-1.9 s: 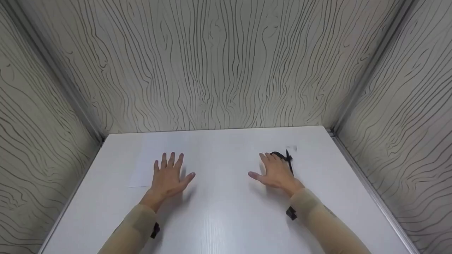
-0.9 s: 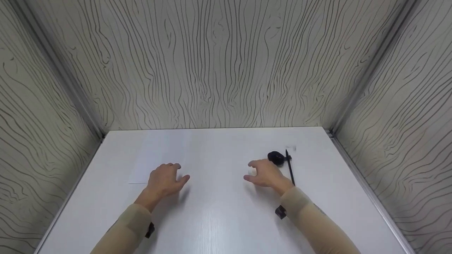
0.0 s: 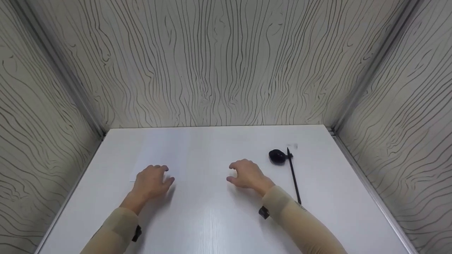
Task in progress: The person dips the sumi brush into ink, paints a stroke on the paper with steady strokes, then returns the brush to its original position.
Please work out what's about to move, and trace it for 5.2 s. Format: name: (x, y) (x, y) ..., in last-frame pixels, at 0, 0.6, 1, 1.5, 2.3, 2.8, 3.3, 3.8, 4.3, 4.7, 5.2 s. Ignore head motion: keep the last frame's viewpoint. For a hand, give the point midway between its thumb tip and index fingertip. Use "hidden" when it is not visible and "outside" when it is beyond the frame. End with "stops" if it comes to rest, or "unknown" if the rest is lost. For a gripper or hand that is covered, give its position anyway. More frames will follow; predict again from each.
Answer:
white sheet of paper: (160, 154) (160, 154) (160, 154) (161, 153) (163, 153) (163, 154) (165, 154) (168, 156) (174, 157) (179, 157) (187, 158)
left hand: (176, 180) (169, 182) (167, 182) (163, 181) unknown
right hand: (234, 179) (215, 179) (202, 178) (189, 180) (178, 192) (177, 195) unknown

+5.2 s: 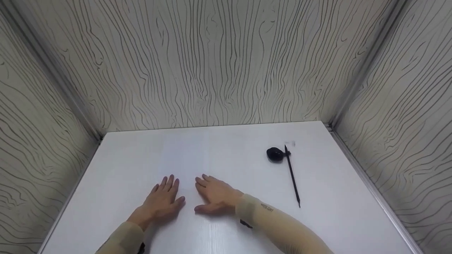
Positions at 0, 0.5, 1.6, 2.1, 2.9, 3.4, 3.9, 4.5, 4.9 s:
white sheet of paper: (184, 159) (192, 160) (204, 163) (210, 165) (218, 168) (222, 170) (226, 172) stops
left hand: (187, 195) (194, 195) (208, 202) unknown
right hand: (200, 201) (208, 203) (222, 207) (229, 208) (239, 211) (243, 214) (247, 217) (251, 217) (259, 206)

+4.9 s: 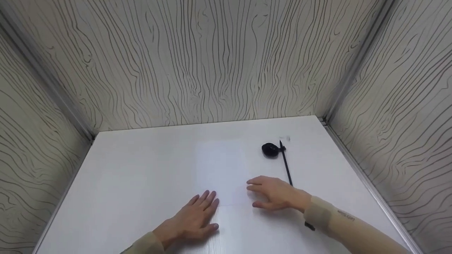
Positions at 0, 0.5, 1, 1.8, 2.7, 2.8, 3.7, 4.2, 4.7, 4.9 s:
black sumi brush: (287, 169) (287, 169) (287, 169) (288, 170) (286, 170) (285, 170) (282, 155) (280, 147) (285, 130) (288, 129)
right hand: (255, 202) (275, 192) (292, 189) (295, 184) (292, 183) (291, 183) (285, 164) (284, 149) (290, 134) (293, 131)

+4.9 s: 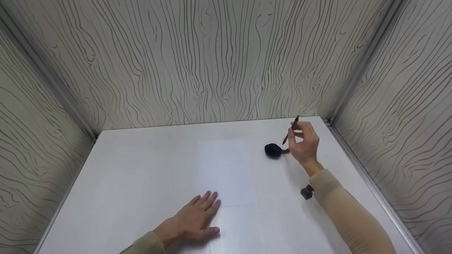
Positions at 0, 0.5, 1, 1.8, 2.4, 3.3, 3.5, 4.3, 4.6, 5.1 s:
black sumi brush: (291, 130) (299, 127) (298, 131) (293, 131) (286, 132) (297, 133) (300, 134) (292, 134) (285, 137) (292, 135)
right hand: (296, 133) (309, 128) (307, 134) (300, 132) (292, 136) (304, 134) (309, 136) (298, 136) (289, 142) (297, 138)

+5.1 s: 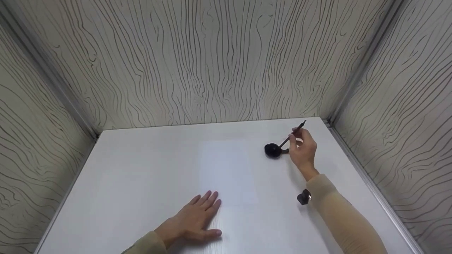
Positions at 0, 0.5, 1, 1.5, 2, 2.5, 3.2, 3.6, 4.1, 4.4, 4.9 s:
black sumi brush: (292, 135) (299, 134) (304, 131) (304, 133) (307, 133) (310, 134) (316, 136) (314, 137) (315, 136) (316, 133) (307, 127)
right hand: (297, 139) (307, 135) (314, 132) (314, 135) (319, 134) (321, 135) (327, 137) (324, 138) (327, 137) (327, 134) (315, 127)

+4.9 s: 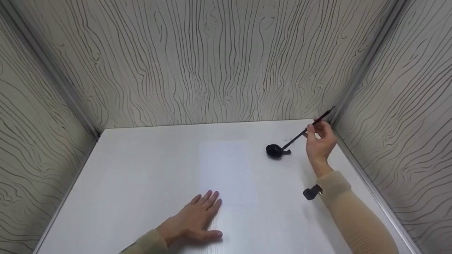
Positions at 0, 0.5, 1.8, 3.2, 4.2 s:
black sumi brush: (308, 128) (299, 126) (257, 136) (229, 143) (226, 147)
right hand: (316, 128) (304, 128) (265, 134) (236, 142) (231, 147)

